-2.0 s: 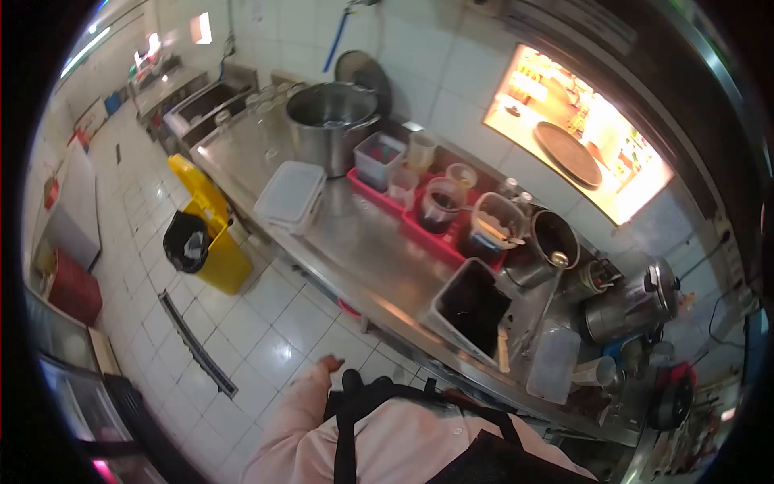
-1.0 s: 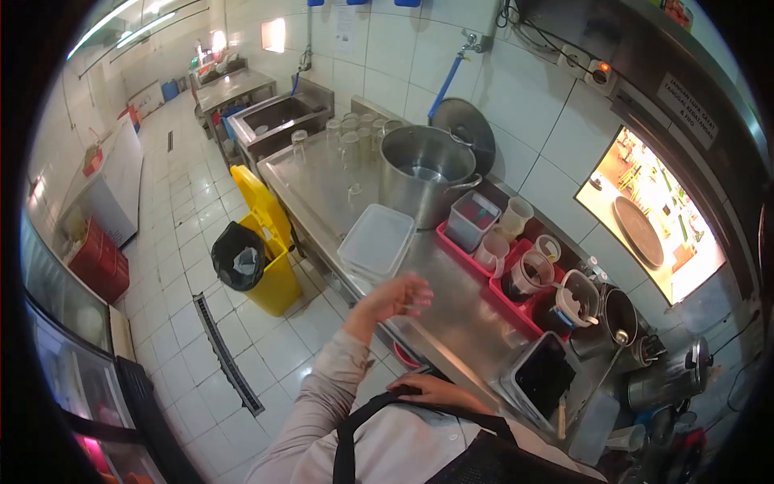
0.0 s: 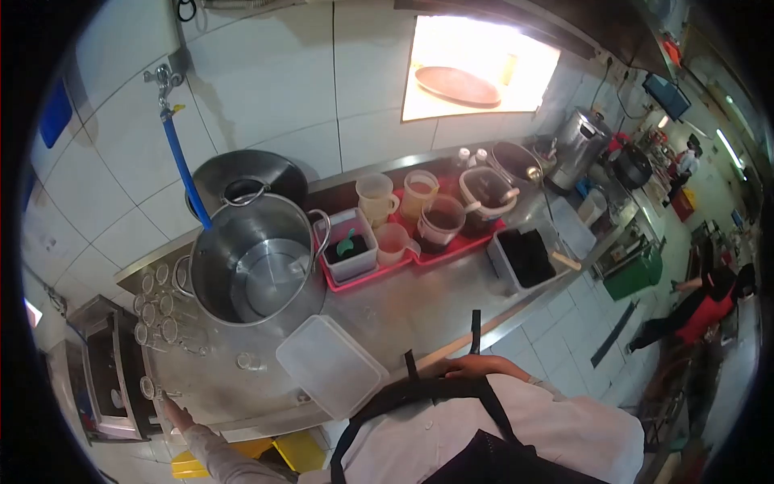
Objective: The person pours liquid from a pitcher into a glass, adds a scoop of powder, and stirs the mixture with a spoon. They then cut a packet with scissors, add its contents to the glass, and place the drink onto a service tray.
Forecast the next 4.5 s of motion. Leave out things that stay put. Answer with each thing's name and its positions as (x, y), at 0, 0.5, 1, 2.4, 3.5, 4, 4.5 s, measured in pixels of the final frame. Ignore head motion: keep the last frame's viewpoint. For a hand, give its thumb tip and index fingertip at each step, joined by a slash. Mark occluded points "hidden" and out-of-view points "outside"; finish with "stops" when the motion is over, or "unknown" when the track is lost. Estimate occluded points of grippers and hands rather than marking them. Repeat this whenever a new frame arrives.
clear glass mug: (155, 388) (157, 394) (142, 377) (485, 289) (475, 285) stops
round steel lid with black knob: (593, 122) (593, 122) (593, 122) (593, 122) (586, 124) (599, 162) (559, 215)
left hand: (170, 394)/(162, 387) (167, 381)/(158, 384) (145, 402)/(147, 396) (473, 292)/(488, 307) (497, 334)/(493, 327) (490, 332)/(490, 326) (487, 322)/(485, 321)
right hand: (446, 376)/(443, 372) (456, 400)/(457, 401) (506, 418)/(504, 413) (493, 306)/(488, 270) (588, 115)/(591, 113) (609, 152)/(608, 147) (567, 210)/(569, 204)

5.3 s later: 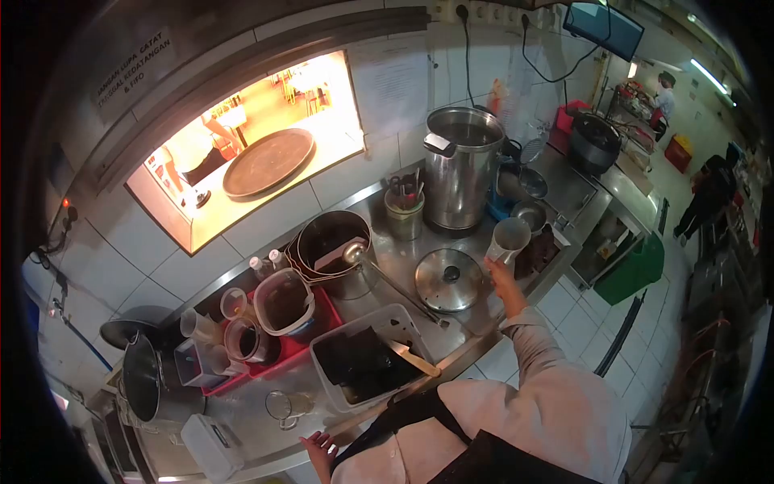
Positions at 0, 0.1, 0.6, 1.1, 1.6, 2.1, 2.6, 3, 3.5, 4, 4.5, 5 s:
translucent plastic pitcher: (507, 243) (507, 242) (529, 134) (467, 121) (477, 115) (434, 80) (309, 321) (286, 377) (276, 379) (282, 380) (366, 293) (520, 261)
left hand: (296, 435)/(316, 431) (296, 434)/(317, 431) (308, 440)/(328, 434) (325, 458)/(341, 449) (320, 468)/(334, 460) (285, 463)/(301, 456) (267, 465)/(282, 459) (257, 476)/(271, 470) (255, 478)/(269, 472) (238, 466)/(248, 461) (158, 432)/(156, 420) unknown
right hand: (486, 259)/(487, 262) (486, 257)/(487, 259) (518, 166)/(512, 158) (475, 121)/(472, 121) (483, 100)/(482, 100) (478, 67)/(471, 70) (315, 291)/(315, 297) (271, 365)/(286, 369) (259, 370)/(274, 373) (272, 370)/(284, 375) (419, 301)/(415, 307) (538, 276)/(533, 276)

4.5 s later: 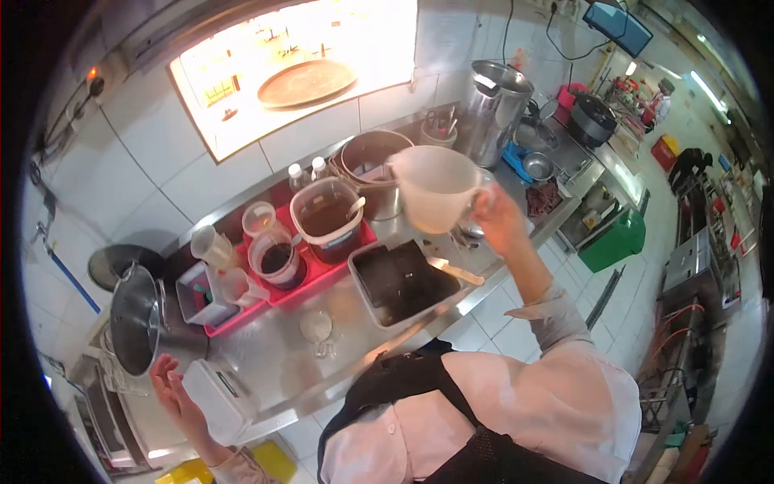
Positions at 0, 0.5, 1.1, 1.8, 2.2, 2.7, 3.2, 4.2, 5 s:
translucent plastic pitcher: (435, 188) (545, 193) (548, 199) (542, 194) stops
round translucent plastic jar: hidden hidden hidden hidden (462, 39) (401, 171) (402, 211) (404, 216) hidden
small white powder packet: hidden hidden hidden hidden hidden hidden (412, 213) (408, 225) (573, 220)
right hand: (495, 189)/(489, 195) (555, 207)/(551, 207) (555, 224)/(547, 223) (605, 198)/(602, 197) (652, 78)/(655, 61) (450, 169)/(433, 150) (458, 235)/(442, 215) (458, 248)/(450, 233) (569, 212)/(577, 211)

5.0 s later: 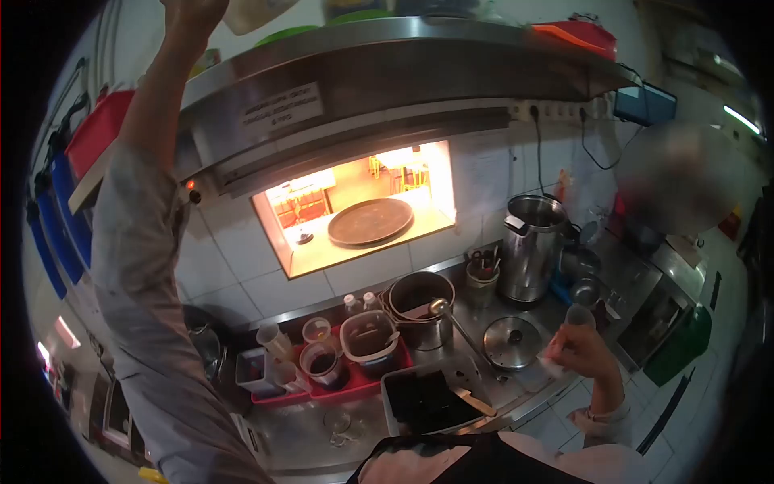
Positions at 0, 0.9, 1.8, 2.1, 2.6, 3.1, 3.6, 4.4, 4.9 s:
small white powder packet: (551, 364) (524, 399) (383, 441) (366, 445) (355, 476) outside (360, 452) (360, 438) (368, 442)
black-handled scissors: hidden hidden hidden hidden hidden (433, 439) (478, 433) (421, 440) (430, 444)
left hand: outside (462, 308)/(454, 240) (379, 444)/(369, 440) (382, 454)/(380, 447) (364, 478)/(362, 475) outside (365, 453)/(359, 449) (368, 446)/(367, 432) (374, 449)/(375, 430)
right hand: (548, 356)/(558, 354) (529, 389)/(538, 387) (473, 249)/(471, 246) (474, 248)/(473, 244) (465, 230)/(464, 227) (426, 408)/(428, 413) (485, 437)/(482, 431) (447, 457)/(439, 442) (454, 459)/(451, 449)

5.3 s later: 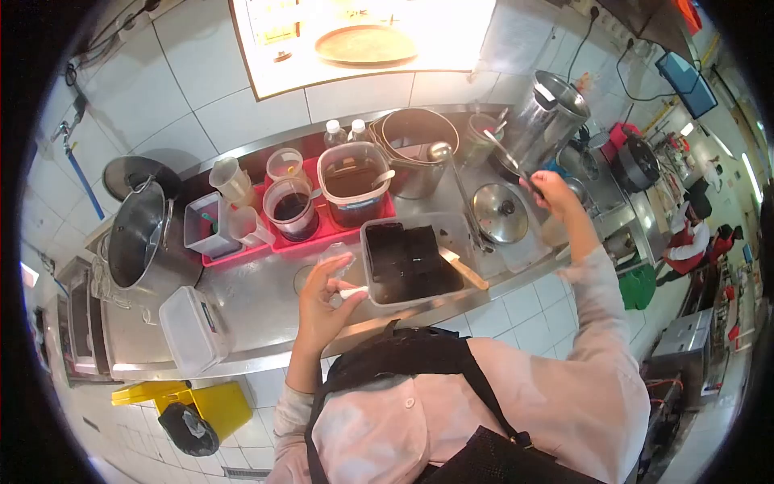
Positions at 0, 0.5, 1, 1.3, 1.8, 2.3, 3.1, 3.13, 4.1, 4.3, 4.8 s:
small white powder packet: (353, 293) (304, 297) (313, 286) (311, 279) hidden hidden hidden hidden (382, 226) (361, 231) (232, 359)
small clear plastic sachet: (335, 254) (274, 281) (283, 270) (244, 274) (200, 280) (212, 268) hidden hidden hidden hidden hidden
left hand: (362, 294)/(348, 259) (314, 292)/(278, 274) (321, 285)/(289, 267) (283, 290)/(256, 274) (224, 294)/(204, 273) (226, 296)/(194, 274) unknown
right hand: (527, 179)/(524, 185) (446, 143)/(444, 134) (330, 279)/(322, 274) (318, 272)/(313, 268) (305, 288)/(305, 283) (305, 293)/(306, 287) (312, 303)/(307, 296) (311, 301)/(307, 295) (385, 222)/(381, 223) (364, 228)/(361, 224) (248, 363)/(238, 353)

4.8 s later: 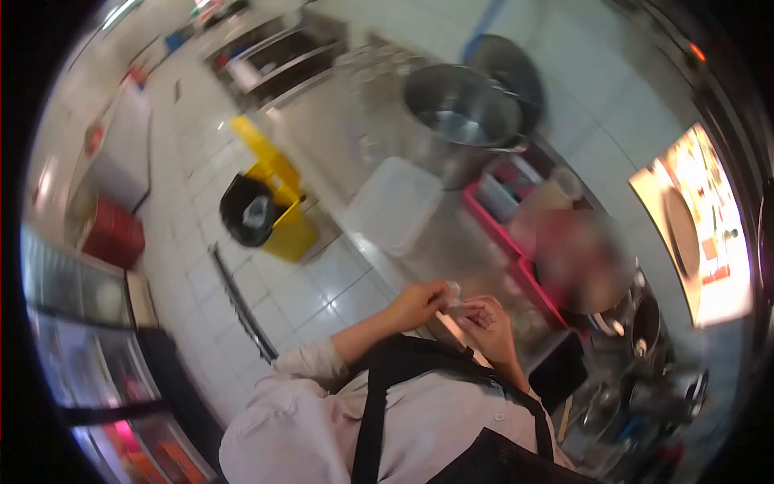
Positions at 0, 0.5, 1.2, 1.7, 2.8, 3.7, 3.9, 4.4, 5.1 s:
left hand: (442, 300)/(441, 291) (253, 228)/(254, 230) (285, 220)/(287, 225) (311, 233)/(301, 230) (450, 300)/(449, 288) (484, 305)/(486, 297) (477, 305)/(480, 297) (479, 294)/(482, 288) (495, 298)/(499, 294)
right hand: (462, 319)/(467, 306) (393, 305)/(396, 290) (539, 349)/(543, 339) (661, 384)/(661, 380) (676, 359)/(677, 357) (541, 345)/(545, 341) (550, 336)/(555, 332) (548, 336)/(553, 335) (547, 340)/(553, 341)

